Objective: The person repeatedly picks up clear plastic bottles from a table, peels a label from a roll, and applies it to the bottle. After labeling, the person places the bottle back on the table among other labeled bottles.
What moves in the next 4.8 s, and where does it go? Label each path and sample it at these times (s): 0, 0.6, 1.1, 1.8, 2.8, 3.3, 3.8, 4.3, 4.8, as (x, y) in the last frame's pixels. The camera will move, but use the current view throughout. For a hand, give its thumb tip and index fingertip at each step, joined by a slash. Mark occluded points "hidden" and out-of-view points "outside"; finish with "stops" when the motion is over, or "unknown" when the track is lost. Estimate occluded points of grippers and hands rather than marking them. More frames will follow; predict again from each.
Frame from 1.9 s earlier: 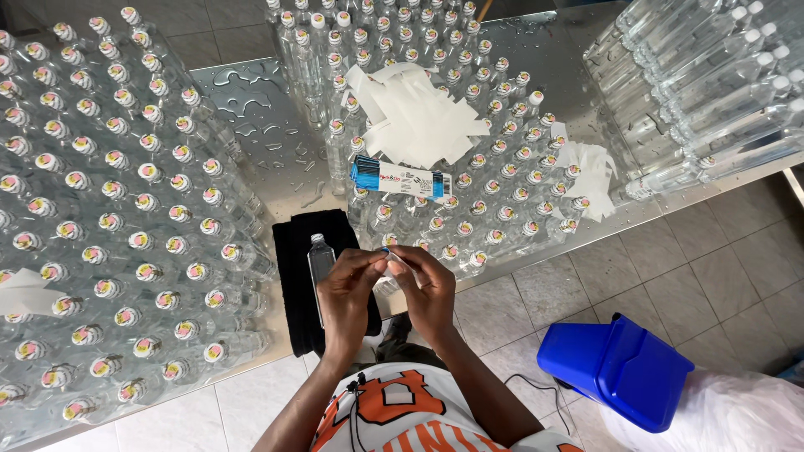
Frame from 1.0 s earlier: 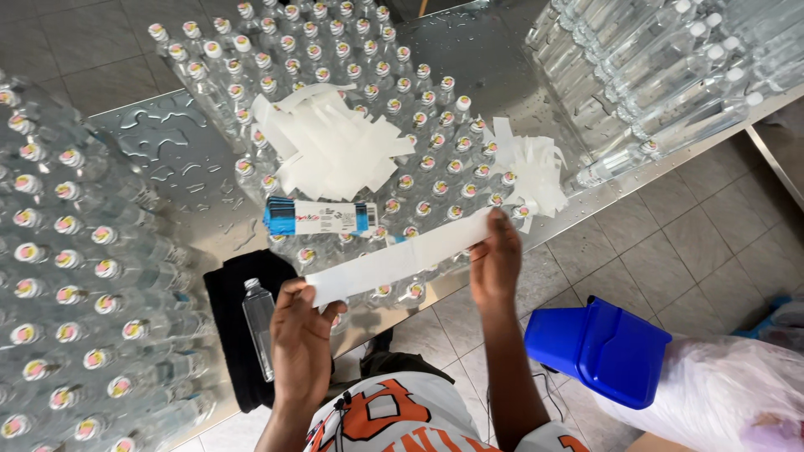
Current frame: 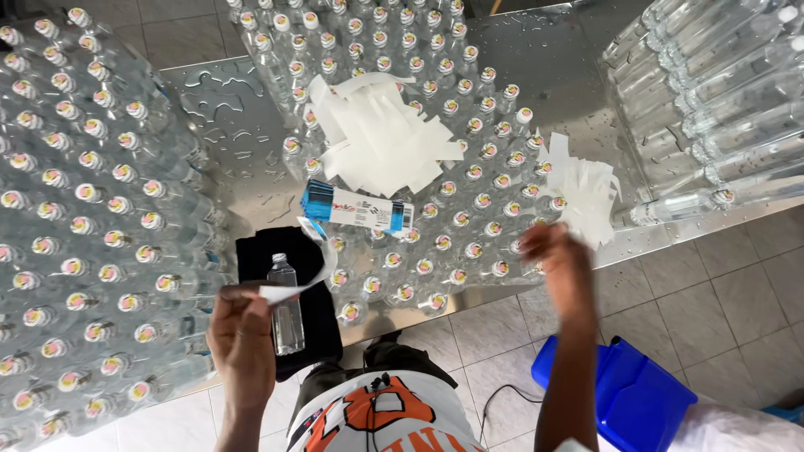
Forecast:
blue and white label: (314, 266) (271, 350) (263, 348) (285, 334) (289, 325) (289, 326) (290, 326) (297, 325) (285, 325)
left hand: (261, 304)/(260, 299) (197, 443)/(231, 404) (235, 351)/(256, 347) (257, 342)/(261, 343) (261, 332)/(266, 329) (261, 333)/(267, 327) (265, 333)/(271, 329) (277, 331)/(282, 330) (276, 329)/(280, 324)
right hand: (544, 251)/(532, 258) (300, 322)/(302, 328) (280, 350)/(280, 346) (304, 333)/(311, 335) (307, 321)/(313, 322) (307, 321)/(313, 322) (307, 322)/(313, 323) (309, 321)/(317, 321) (303, 332)/(298, 313)

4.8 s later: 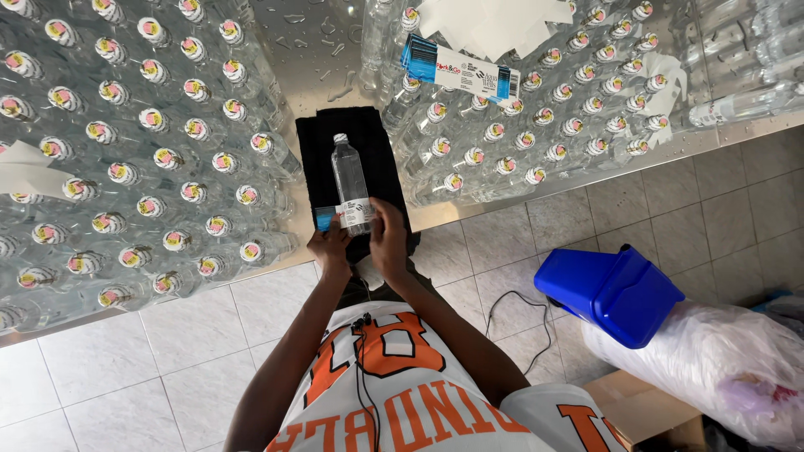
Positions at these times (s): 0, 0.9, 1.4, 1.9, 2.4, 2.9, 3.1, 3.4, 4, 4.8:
clear plastic bottle: (350, 185) (351, 177) (365, 137) (409, 137) (344, 104) (261, 32) (255, 35) (255, 35) (255, 35) hidden
blue and white label: (349, 213) (346, 204) (356, 183) (399, 171) (342, 126) hidden hidden hidden hidden hidden
clear plastic bottle: hidden hidden hidden hidden hidden outside outside outside (324, 77) (365, 182)
left hand: (336, 219)/(337, 215) (333, 210)/(335, 211) (381, 219)/(351, 197) (416, 187)/(367, 155) (370, 162)/(311, 143) (356, 208)/(332, 184) (354, 207)/(335, 184) (344, 210)/(356, 205) (363, 158)/(306, 124) (383, 174)/(332, 168)
right hand: (374, 218)/(371, 198) (342, 197)/(359, 185) (357, 184)/(365, 145) (392, 196)/(394, 146) (334, 135)/(356, 88) (265, 39)/outside (266, 37)/outside outside (320, 48)/(339, 41) (470, 79)/(467, 61)

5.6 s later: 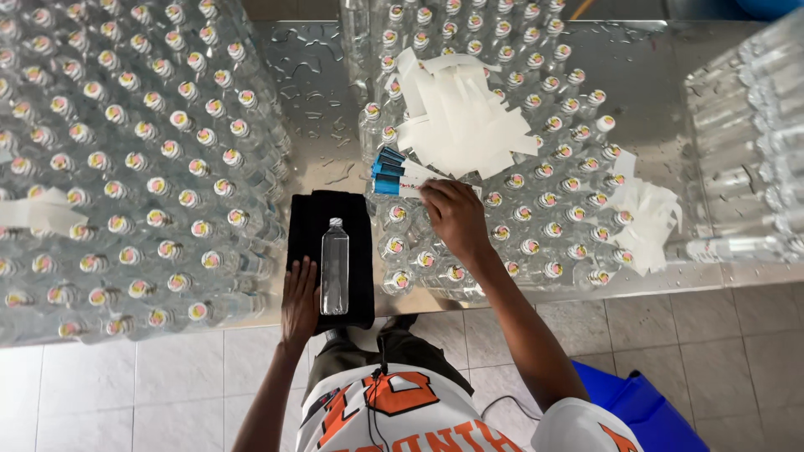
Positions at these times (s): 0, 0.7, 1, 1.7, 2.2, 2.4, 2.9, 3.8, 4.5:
blue and white label: (415, 183) (377, 232) (335, 263) (294, 306) (251, 332) (239, 336) (236, 321) (249, 324) (269, 313)
left hand: (320, 285)/(316, 261) (312, 319)/(305, 289) (286, 309)/(299, 307) (238, 302)/(248, 273) (243, 311)/(234, 284) (231, 318)/(224, 293) (246, 320)/(229, 303) (260, 320)/(266, 309) (257, 321)/(264, 316)
right hand: (425, 197)/(421, 192) (384, 236)/(397, 218) (345, 269)/(352, 255) (303, 316)/(310, 307) (268, 318)/(271, 298) (261, 320)/(265, 313) (262, 315)/(265, 308) (269, 313)/(268, 311) (274, 318)/(272, 315)

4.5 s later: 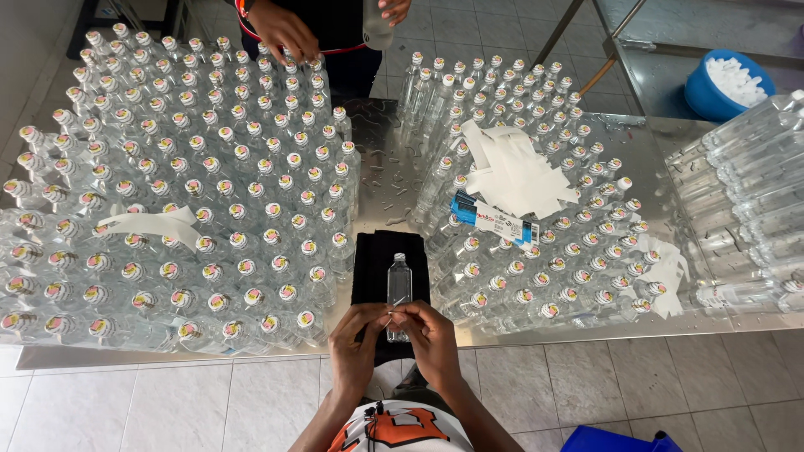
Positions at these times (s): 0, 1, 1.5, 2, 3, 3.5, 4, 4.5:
blue and white label: (393, 310) (397, 308) (408, 307) (426, 317) (402, 319) (391, 329) (399, 319) (407, 317)
left hand: (385, 316)/(391, 312) (413, 316)/(409, 289) (427, 316)/(416, 287) (421, 306)/(415, 290) (425, 318)/(433, 299) (418, 321)/(423, 304) (411, 321)/(419, 314) (407, 324)/(412, 318)
right hand: (397, 316)/(390, 315) (423, 306)/(417, 307) (434, 305)/(433, 298) (451, 303)/(451, 286) (430, 312)/(429, 306) (426, 312)/(424, 306) (422, 315)/(420, 311) (415, 317)/(411, 317)

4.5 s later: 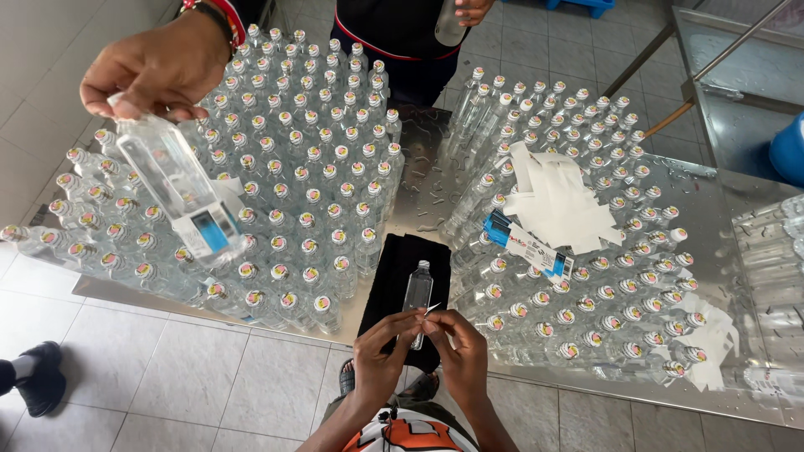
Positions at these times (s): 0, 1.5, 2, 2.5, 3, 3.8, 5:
blue and white label: (420, 321) (441, 299) (414, 306) (407, 302) (405, 307) (397, 307) (404, 302)
left hand: (418, 328)/(424, 324) (391, 299)/(391, 281) (416, 280)/(412, 277) (411, 286)/(413, 271) (408, 288)/(411, 276) (400, 290)/(400, 288) (399, 302)/(404, 292)
right hand: (428, 324)/(424, 323) (467, 293)/(470, 273) (434, 290)/(431, 280) (425, 285)/(425, 278) (421, 287)/(422, 276) (414, 296)/(410, 296) (409, 302)/(405, 296)

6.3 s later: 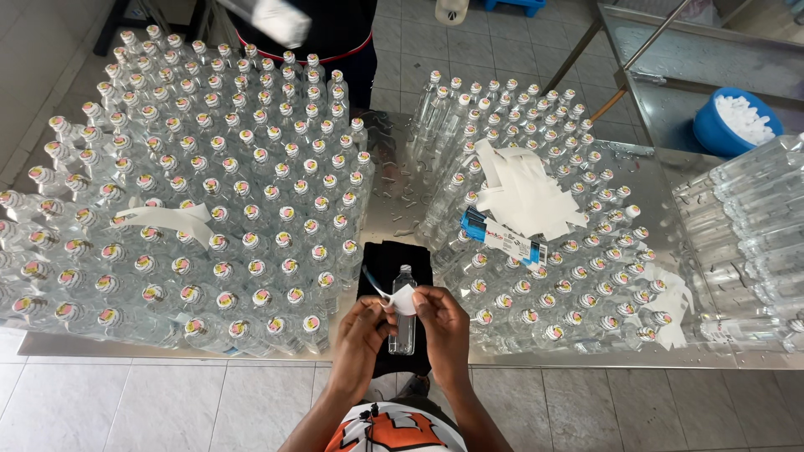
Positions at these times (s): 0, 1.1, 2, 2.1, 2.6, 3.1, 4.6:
blue and white label: (392, 298) (401, 325) (405, 319) (408, 321) (433, 305) (422, 293) (381, 341)
white label backing strip: hidden hidden hidden hidden (481, 298) (564, 244) (538, 200)
left hand: (376, 306)/(387, 308) (376, 307)/(383, 311) (404, 322)/(411, 320) (410, 323)/(416, 321) (412, 319)/(415, 318) (374, 294)/(376, 295) (316, 371)/(350, 352)
right hand: (417, 300)/(415, 294) (420, 310)/(419, 300) (419, 321)/(403, 308) (423, 322)/(409, 309) (488, 296)/(473, 294) (582, 223)/(573, 218) (387, 317)/(399, 305)

